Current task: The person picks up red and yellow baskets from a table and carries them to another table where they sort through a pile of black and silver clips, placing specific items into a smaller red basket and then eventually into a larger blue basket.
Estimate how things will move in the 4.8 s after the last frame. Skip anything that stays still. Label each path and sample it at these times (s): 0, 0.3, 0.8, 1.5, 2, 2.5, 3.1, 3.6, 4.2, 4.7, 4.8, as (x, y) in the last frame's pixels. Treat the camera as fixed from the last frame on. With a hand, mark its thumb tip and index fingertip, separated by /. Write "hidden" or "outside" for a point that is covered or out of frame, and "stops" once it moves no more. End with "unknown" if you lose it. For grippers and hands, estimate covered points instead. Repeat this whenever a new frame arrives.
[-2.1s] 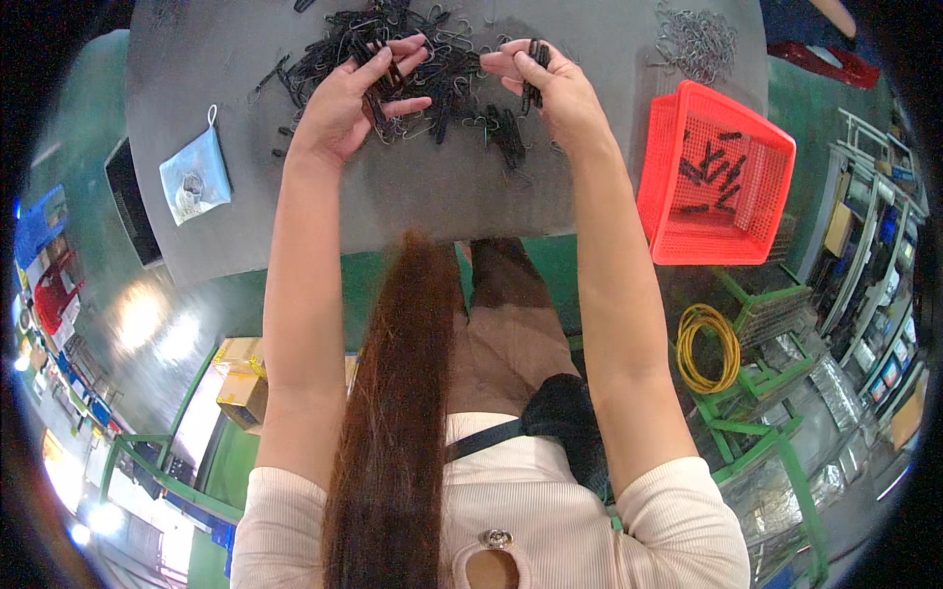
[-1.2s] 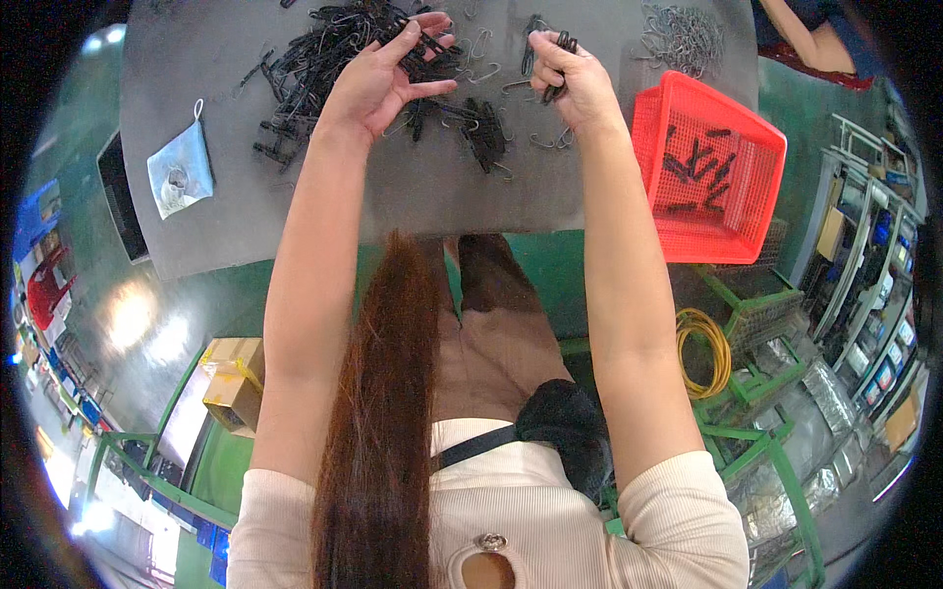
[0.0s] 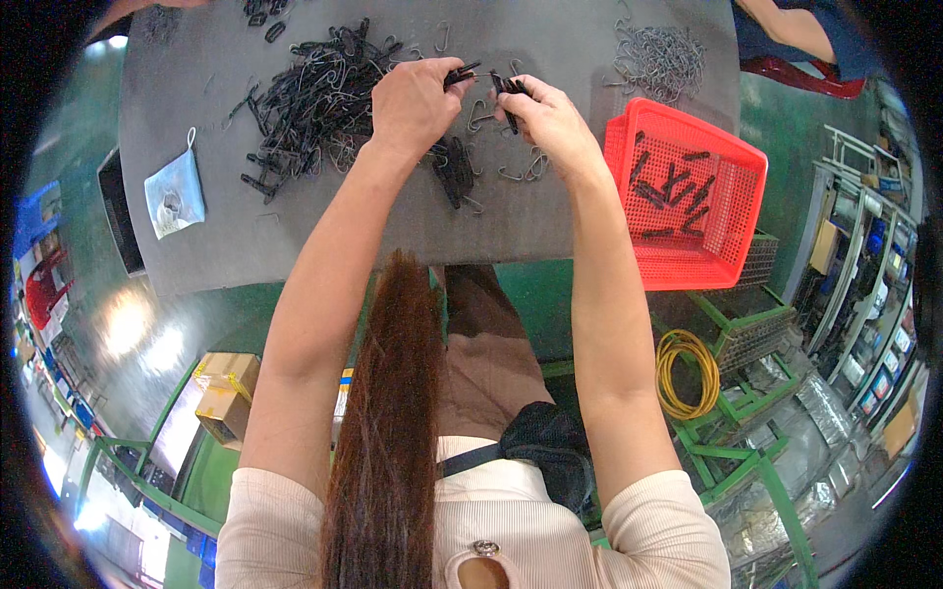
bunch of black clips: (458, 74) (447, 77) (461, 116) (678, 163) hidden hidden hidden hidden hidden hidden hidden
bunch of black clips: (508, 94) (513, 92) (567, 68) (713, 169) (683, 212) (683, 212) (683, 212) (683, 212) hidden hidden hidden
small cluster of black clips: (454, 169) (454, 169) (454, 169) (454, 169) (454, 169) (454, 169) (449, 160) (476, 177) (691, 215) (679, 216) (679, 216)
left hand: (472, 82)/(459, 68) (474, 82)/(466, 70) (491, 125)/(493, 110) (674, 163)/(658, 139) (420, 148)/(422, 132) (410, 110)/(415, 88) (371, 115)/(367, 117) (359, 119)/(361, 121) (660, 175)/(646, 147) (412, 158)/(404, 149) (401, 152)/(395, 141)
right hand: (496, 102)/(501, 103) (499, 86)/(497, 97) (571, 60)/(550, 62) (700, 160)/(693, 156) (507, 117)/(512, 110) (537, 147)/(535, 135) (453, 170)/(470, 156) (442, 165)/(450, 156) (678, 209)/(694, 203) (468, 188)/(477, 174) (458, 171)/(468, 155)

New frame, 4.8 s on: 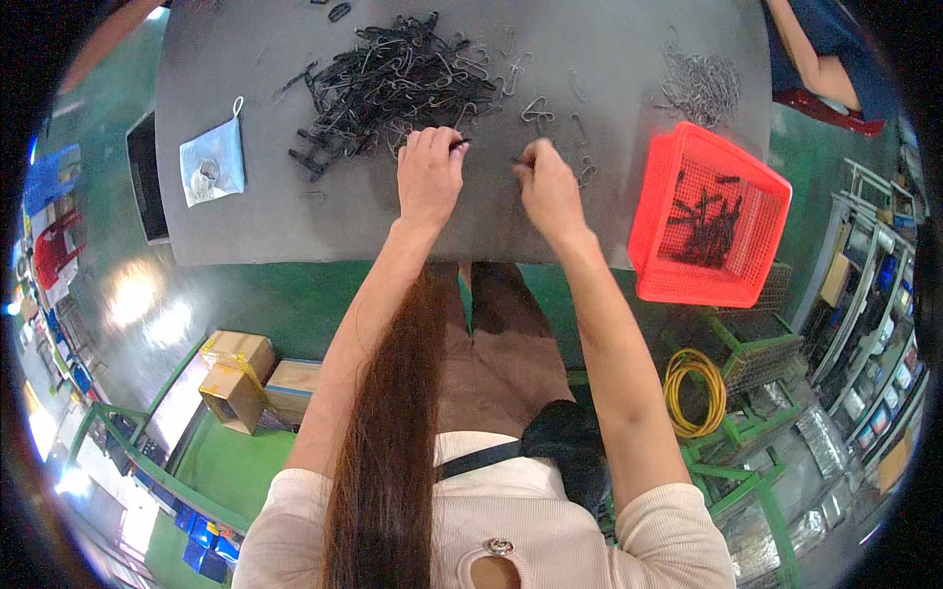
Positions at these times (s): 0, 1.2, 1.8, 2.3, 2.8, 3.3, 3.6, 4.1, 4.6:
bunch of black clips: hidden (560, 104) (555, 111) (532, 93) (491, 118) (521, 99) (465, 76) (537, 94) (541, 102)
bunch of black clips: hidden (463, 39) (429, 17) (412, 5) (387, 26) (405, 90) (371, 79) (362, 75) (429, 102)
left hand: (460, 145)/(455, 134) (471, 48)/(452, 42) (446, 25)/(449, 24) (422, 22)/(420, 14) (421, 16)/(423, 25) (417, 56)/(446, 64) (383, 43)/(400, 47) (382, 60)/(397, 70) (441, 78)/(462, 86)
right hand: (512, 171)/(523, 156) (546, 94)/(546, 95) (535, 101)/(537, 105) (511, 98)/(523, 100) (465, 116)/(482, 109) (500, 94)/(504, 96) (464, 78)/(457, 63) (516, 90)/(519, 103) (522, 99)/(519, 114)

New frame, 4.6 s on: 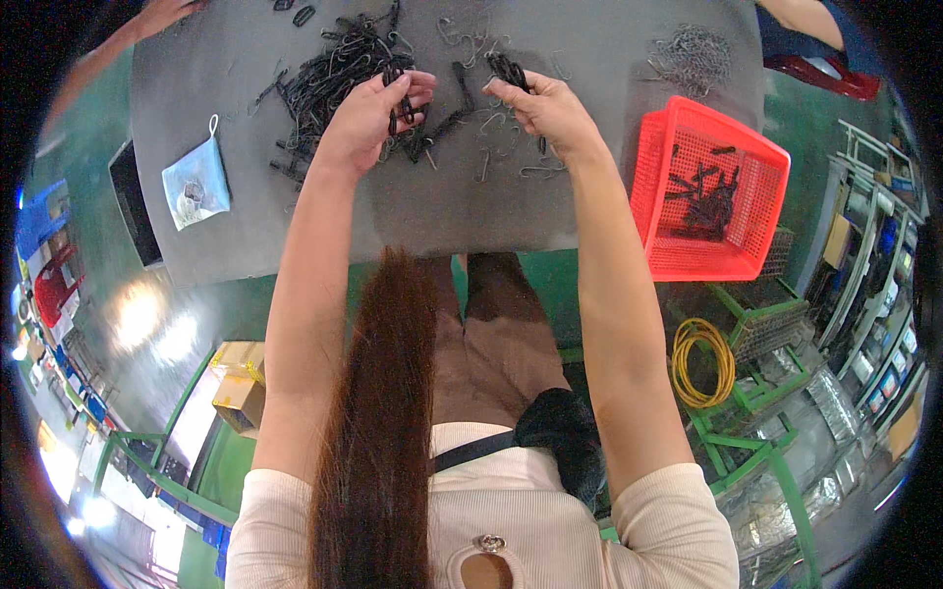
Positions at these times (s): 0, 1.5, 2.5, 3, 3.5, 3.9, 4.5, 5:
bunch of black clips: (516, 85) (713, 198) hidden hidden hidden hidden hidden hidden
bunch of black clips: (399, 99) (713, 198) hidden hidden hidden hidden hidden hidden
bunch of black clips: hidden (534, 81) (460, 48) (512, 98) (478, 28) (515, 70) (460, 105) (405, 87)
left hand: (408, 73)/(432, 78) (440, 100)/(426, 87) (336, 69)/(332, 75) (380, 95)/(368, 91) (402, 100)/(402, 79) (378, 87)/(369, 70) (338, 79)/(337, 92) (335, 88)/(327, 96)
right hand: (496, 84)/(495, 100) (537, 84)/(545, 87) (459, 48)/(473, 40) (513, 98)/(513, 95) (462, 43)/(478, 39) (485, 48)/(488, 52) (456, 123)/(462, 115) (399, 100)/(407, 82)

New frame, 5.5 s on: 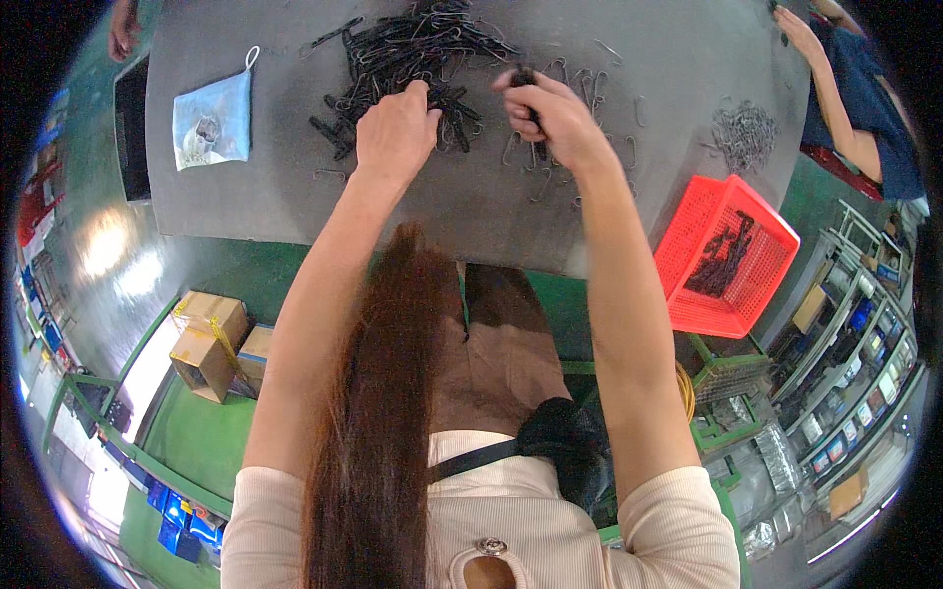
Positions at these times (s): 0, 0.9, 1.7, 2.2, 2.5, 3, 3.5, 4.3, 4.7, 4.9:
bunch of black clips: (530, 106) (736, 245) (722, 259) (722, 259) (722, 259) (722, 259) (722, 259) (722, 259) hidden hidden
black clip with wire hook: hidden hidden hidden hidden (474, 134) (482, 153) (514, 150) (526, 167) (538, 175) (547, 176)
left hand: (434, 112)/(412, 96) (709, 218)/(696, 205) (456, 190)/(452, 172) (293, 170)/(303, 157) (326, 130)/(337, 120) (451, 133)/(457, 128) (472, 145)/(472, 125) (510, 154)/(510, 149) (522, 172)/(528, 155) (529, 184)/(531, 169)
right hand: (511, 91)/(501, 92) (719, 228)/(714, 227) (507, 183)/(506, 153) (506, 144)/(529, 137) (479, 156)/(498, 155) (492, 170)/(505, 169) (538, 171)/(552, 161) (547, 180)/(548, 172) (577, 190)/(581, 176) (573, 188)/(581, 178)

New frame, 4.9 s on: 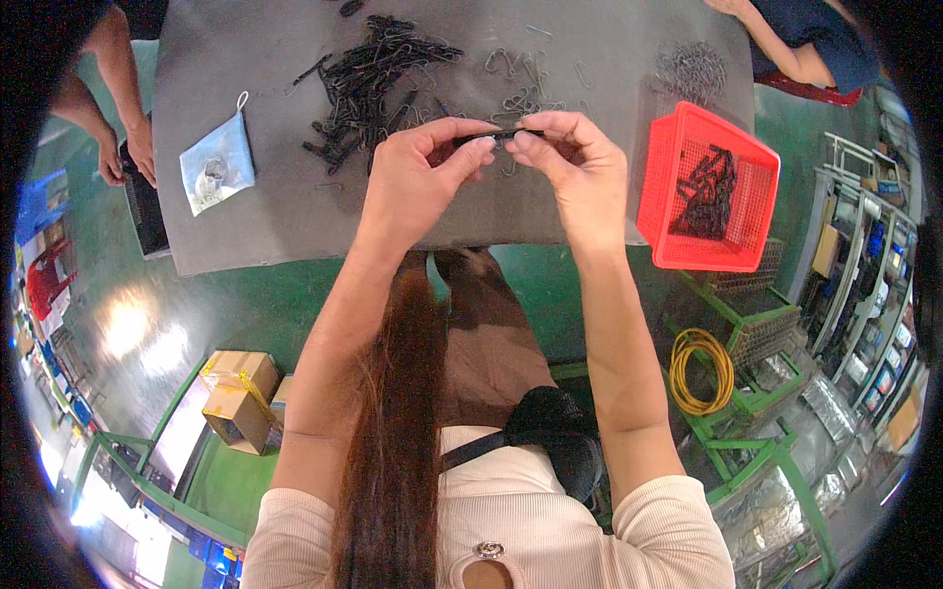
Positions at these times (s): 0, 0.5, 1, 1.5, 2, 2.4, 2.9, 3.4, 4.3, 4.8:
black clip with wire hook: (498, 135) (472, 159) (462, 126) (493, 107) (496, 106) (507, 103) (513, 102) (513, 95) hidden hidden
left hand: (484, 145)/(486, 136) (464, 165)/(466, 156) (448, 141)/(453, 132) (479, 128)/(488, 135) (481, 135)/(481, 153) (489, 137)/(480, 152) (503, 134)/(494, 147) (491, 131)/(502, 150) (408, 104)/(398, 102) (381, 70)/(384, 69)
right hand: (522, 139)/(527, 128) (506, 153)/(509, 144) (570, 116)/(575, 116) (533, 123)/(531, 111) (518, 119)/(520, 113) (516, 122)/(518, 112) (527, 119)/(528, 111) (534, 118)/(537, 112) (638, 123)/(648, 113) (482, 91)/(490, 88)

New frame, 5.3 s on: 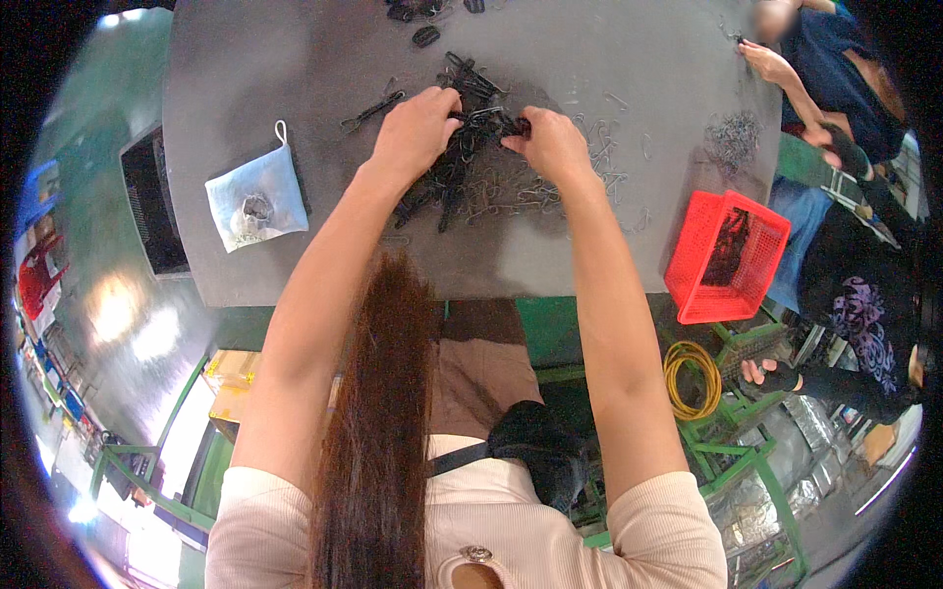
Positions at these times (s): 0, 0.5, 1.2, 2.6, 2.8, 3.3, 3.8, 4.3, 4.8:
bunch of black clips: (516, 128) (570, 151) (477, 181) (482, 109) (432, 118) (531, 110) (537, 117) (430, 109) (426, 92)
bunch of black clips: hidden hidden (397, 111) (327, 160) (328, 174) (337, 170) (318, 191) (326, 166) (311, 167)
left hand: (460, 118)/(449, 103) (417, 99)/(414, 110) (398, 118)/(387, 117) (351, 136)/(373, 120) (345, 145)/(354, 131) (357, 159)/(355, 161) (346, 144)/(350, 126) (338, 147)/(351, 122) (328, 154)/(329, 125)
right hand: (509, 136)/(529, 123) (559, 152)/(562, 150) (458, 180)/(459, 186) (473, 97)/(465, 88) (429, 121)/(436, 100) (519, 100)/(518, 102) (511, 133)/(517, 132) (407, 123)/(414, 118) (403, 93)/(402, 86)

